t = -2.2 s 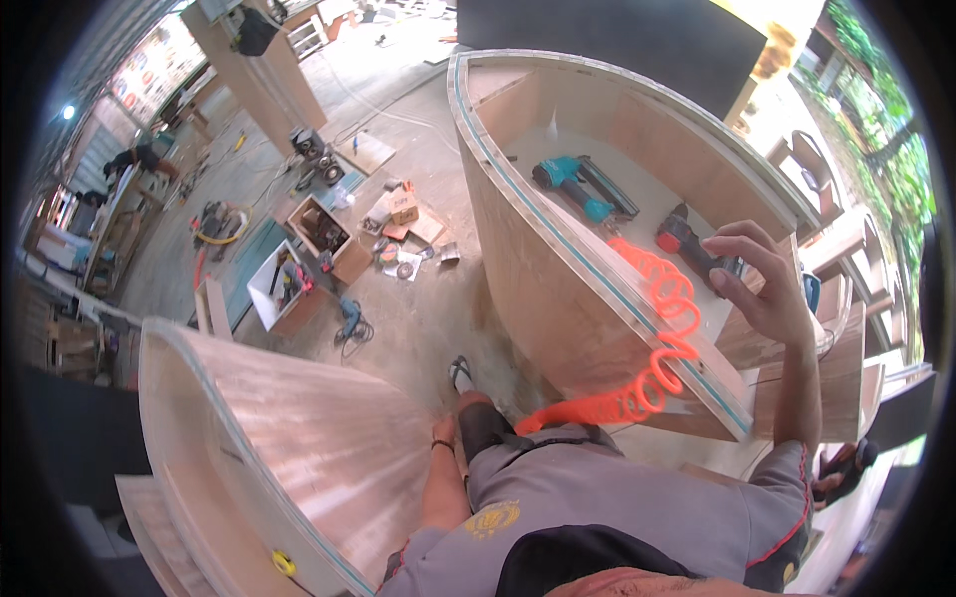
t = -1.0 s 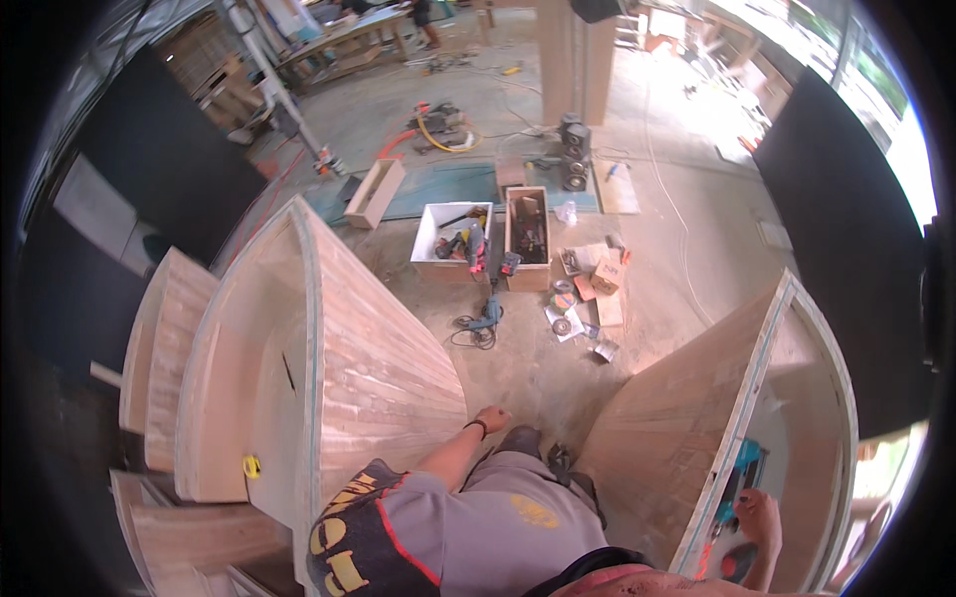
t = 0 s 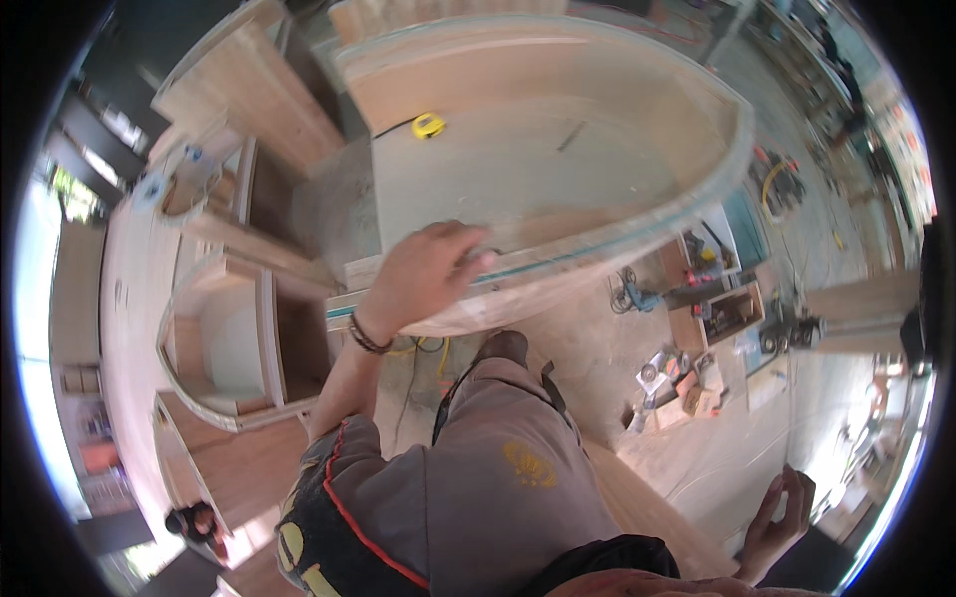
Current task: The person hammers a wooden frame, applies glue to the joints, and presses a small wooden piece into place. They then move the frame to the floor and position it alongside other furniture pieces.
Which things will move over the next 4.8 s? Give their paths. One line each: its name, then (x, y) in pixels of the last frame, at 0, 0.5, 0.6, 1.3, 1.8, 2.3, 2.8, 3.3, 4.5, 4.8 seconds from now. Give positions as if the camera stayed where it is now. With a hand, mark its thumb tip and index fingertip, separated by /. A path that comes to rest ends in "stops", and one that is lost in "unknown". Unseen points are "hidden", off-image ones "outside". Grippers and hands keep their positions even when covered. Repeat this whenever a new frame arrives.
left hand: (488, 258)/(483, 234) (496, 294)/(479, 261) (495, 300)/(474, 264) (451, 267)/(416, 246) (232, 261)/(216, 259) (206, 388)/(211, 387) outside outside outside outside
right hand: (783, 481)/(788, 468) (678, 263)/(669, 247) (622, 237)/(611, 223) (422, 169)/(431, 168) (343, 302)/(350, 295) (300, 379)/(304, 372) (255, 570)/(254, 568) outside outside/(481, 595) (481, 588)/(519, 588)

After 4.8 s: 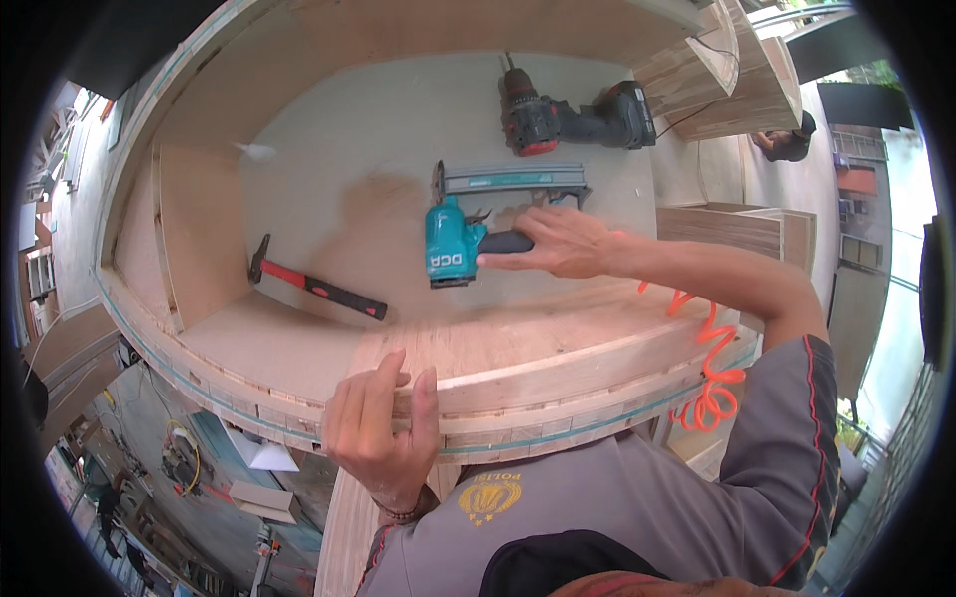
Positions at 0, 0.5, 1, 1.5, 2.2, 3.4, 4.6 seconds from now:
black and red cordless drill: (572, 118) (572, 118) (567, 118) (629, 141) (646, 175) hidden hidden
left hand: (422, 375)/(399, 359) (430, 375)/(414, 358) (429, 380)/(413, 363) (429, 387)/(413, 363) (296, 394)/(300, 369) (663, 431)/(665, 423) (690, 462)/(698, 452)
right hand: (537, 247)/(481, 268) (527, 251)/(483, 245) (592, 147)/(560, 97) (641, 164)/(617, 113) (697, 163)/(693, 123) (577, 451)/(574, 448) (681, 478)/(679, 475)

